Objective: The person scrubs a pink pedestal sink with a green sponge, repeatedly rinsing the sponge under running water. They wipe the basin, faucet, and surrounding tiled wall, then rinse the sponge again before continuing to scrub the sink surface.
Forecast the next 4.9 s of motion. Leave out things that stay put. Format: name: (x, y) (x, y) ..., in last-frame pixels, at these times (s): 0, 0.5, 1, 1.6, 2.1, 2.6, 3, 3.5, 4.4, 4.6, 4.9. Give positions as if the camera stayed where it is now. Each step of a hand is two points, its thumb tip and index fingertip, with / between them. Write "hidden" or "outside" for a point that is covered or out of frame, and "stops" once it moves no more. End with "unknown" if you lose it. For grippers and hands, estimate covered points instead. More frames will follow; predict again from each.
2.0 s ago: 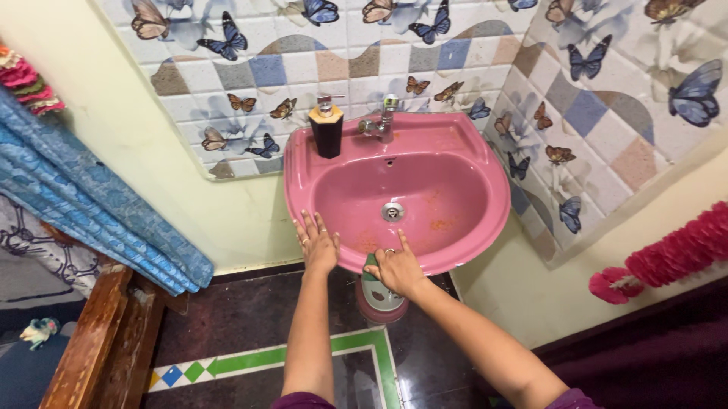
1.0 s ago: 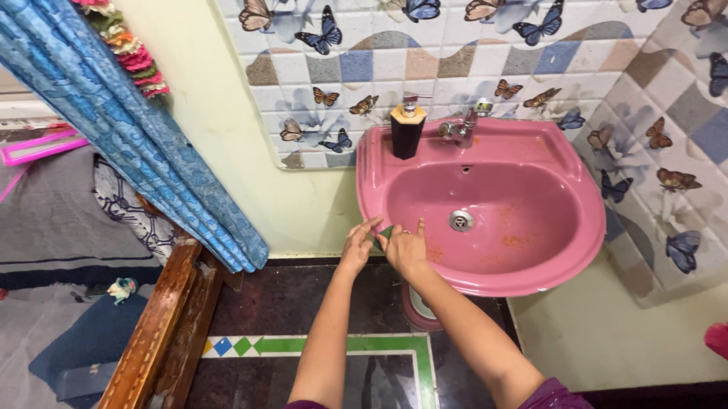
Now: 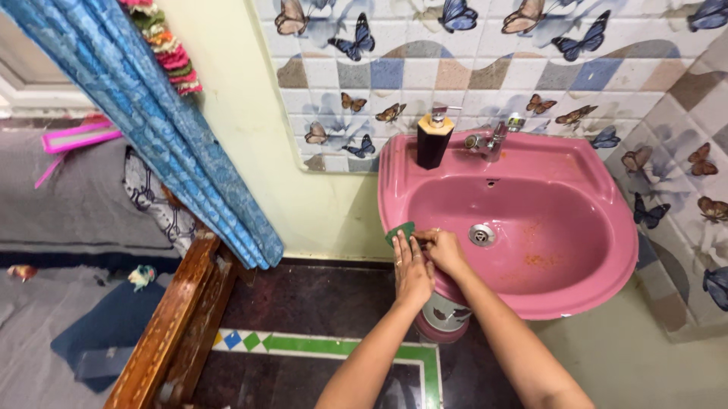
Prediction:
green scrub sponge: (399, 234) (396, 217) (392, 197) (396, 187) (396, 174) (393, 163) (392, 157) (394, 152) (402, 151) (403, 153) (410, 163)
left hand: (429, 262)/(409, 237) (398, 229)/(392, 218) (385, 213)/(375, 198) (384, 204)/(381, 188) (385, 195)/(385, 181) (388, 177)/(385, 167) (390, 166)/(383, 158) (403, 154)/(381, 154) (405, 155)/(403, 143) (405, 161)/(406, 153) (406, 178)/(407, 172)
right hand: (430, 244)/(416, 232) (411, 226)/(401, 218) (391, 208)/(393, 202) (392, 207)/(394, 190) (385, 196)/(395, 175) (392, 180)/(398, 161) (392, 172)/(398, 153) (396, 172)/(405, 147) (403, 181)/(405, 153) (411, 184)/(410, 158) (424, 182)/(420, 168)

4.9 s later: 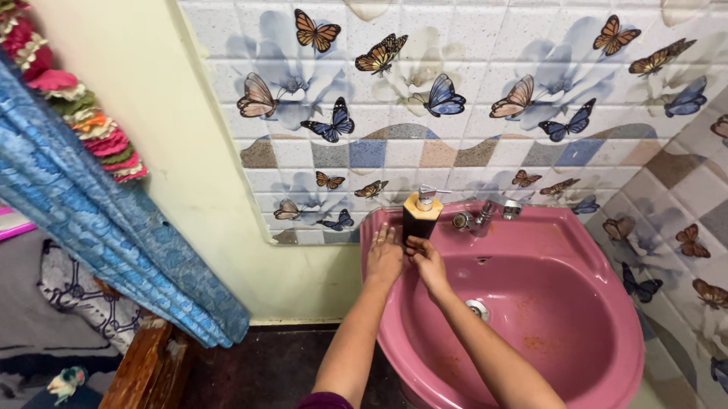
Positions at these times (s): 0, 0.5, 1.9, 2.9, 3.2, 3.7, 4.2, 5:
green scrub sponge: (398, 236) (415, 258) (489, 266) (527, 280) (491, 269) (426, 251) (373, 218) (428, 211)
black and gold soap dispenser: (420, 219) (420, 219) (479, 292) (512, 309) stops
left hand: (395, 253)/(396, 245) (420, 265)/(410, 240) (473, 317)/(468, 270) (416, 268)/(420, 256) (395, 264)/(383, 247) (396, 261)/(372, 246) stops
right hand: (415, 256)/(409, 240) (416, 241)/(410, 248) (497, 269)/(490, 263) (538, 277)/(537, 266) (539, 271)/(543, 270) (433, 246)/(421, 236) (394, 225)/(376, 212) (426, 226)/(434, 203)

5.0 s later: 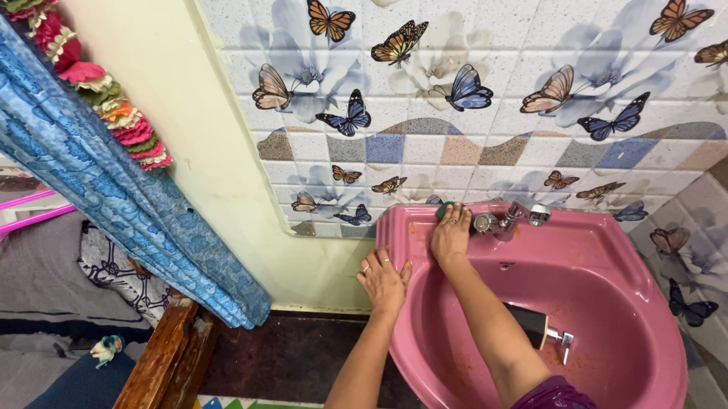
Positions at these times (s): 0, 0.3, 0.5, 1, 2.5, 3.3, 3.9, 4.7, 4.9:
green scrub sponge: (446, 211) (453, 207) (476, 202) (495, 201) (472, 262) (487, 244) (438, 229) (425, 257) (423, 258)
right hand: (443, 227)/(453, 204) (419, 226)/(462, 206) (451, 215)/(493, 199) (461, 200)/(507, 206) (481, 267)/(468, 248) (474, 263)/(485, 243) (432, 238)/(434, 222) (422, 280)/(414, 261) (437, 265)/(427, 256)

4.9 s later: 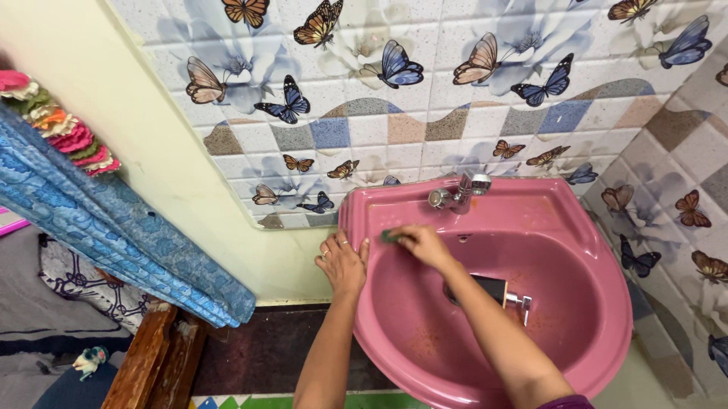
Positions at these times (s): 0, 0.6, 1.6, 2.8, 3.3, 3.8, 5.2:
green scrub sponge: (389, 236) (471, 248) (458, 240) (454, 235) (449, 231) (457, 215) (455, 217)
black and gold soap dispenser: (486, 291) (486, 291) (486, 291) (519, 294) (516, 295) (509, 298) (411, 278)
left hand: (366, 241)/(344, 232) (392, 230)/(384, 215) (445, 192)/(434, 191) (533, 303)/(512, 264) (530, 309)/(506, 264) (520, 311)/(504, 279) (417, 302)/(402, 253)
right hand: (403, 241)/(392, 234) (469, 238)/(465, 238) (440, 229)/(445, 224) (456, 231)/(445, 218) (458, 217)/(448, 210) (455, 225)/(449, 213) (451, 203)/(447, 209)

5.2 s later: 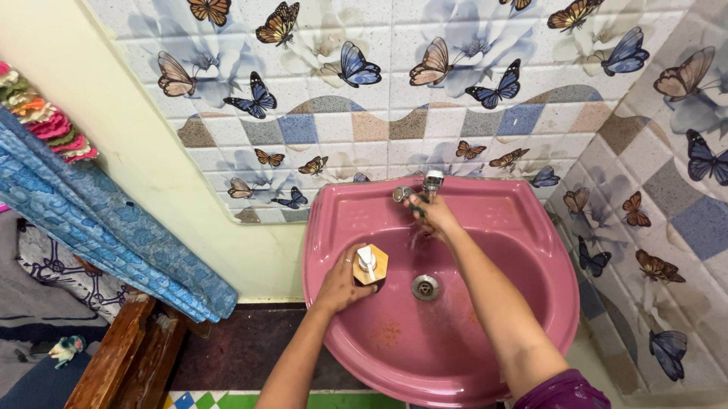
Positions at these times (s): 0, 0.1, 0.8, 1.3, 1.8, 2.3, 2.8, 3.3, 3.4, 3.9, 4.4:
green scrub sponge: (416, 211) (416, 209) (421, 211) hidden hidden hidden (486, 266) (500, 245) (503, 242) (502, 244) (485, 233)
black and gold soap dispenser: (369, 267) (367, 266) (366, 266) (366, 264) (363, 263) (368, 264) (389, 275) (430, 287) (431, 285) stops
left hand: (373, 291)/(361, 243) (375, 290)/(360, 242) (374, 288)/(356, 239) (375, 288)/(357, 238) (375, 286)/(358, 239) (378, 286)/(363, 240) (393, 294)/(379, 249) (433, 306)/(422, 259) (433, 304)/(422, 259) (439, 295)/(421, 250) (439, 300)/(419, 252)
right hand: (412, 198)/(409, 204) (413, 194)/(415, 205) (418, 190)/(415, 198) (414, 200)/(406, 187) (405, 192)/(406, 185) (415, 212)/(435, 201) (483, 264)/(481, 253) (493, 242)/(488, 251) (496, 236)/(492, 249) (497, 237)/(502, 231) (476, 224)/(483, 229)

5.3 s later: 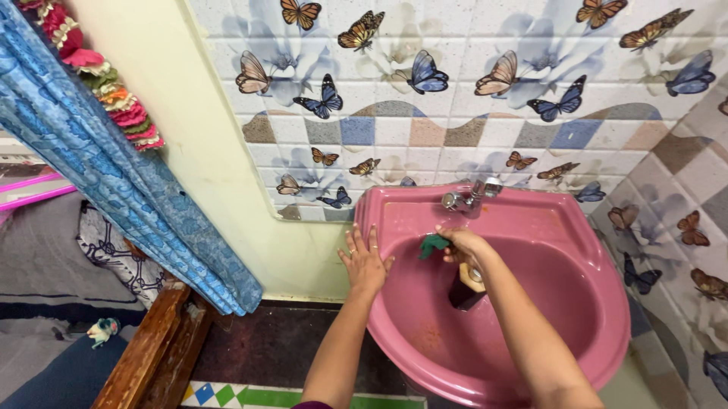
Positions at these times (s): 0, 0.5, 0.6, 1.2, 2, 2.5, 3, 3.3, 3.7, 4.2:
green scrub sponge: (432, 244) (414, 240) (410, 224) (390, 231) (418, 211) (418, 210) (417, 214) (406, 181) (397, 209) (405, 246)
right hand: (436, 228)/(436, 239) (402, 224)/(412, 231) (404, 204)/(412, 212) (395, 234)/(386, 222) (426, 207)/(424, 206) (421, 205)/(417, 201) (414, 216)/(415, 203) (409, 191)/(411, 184) (391, 234)/(386, 208) (408, 241)/(403, 237)

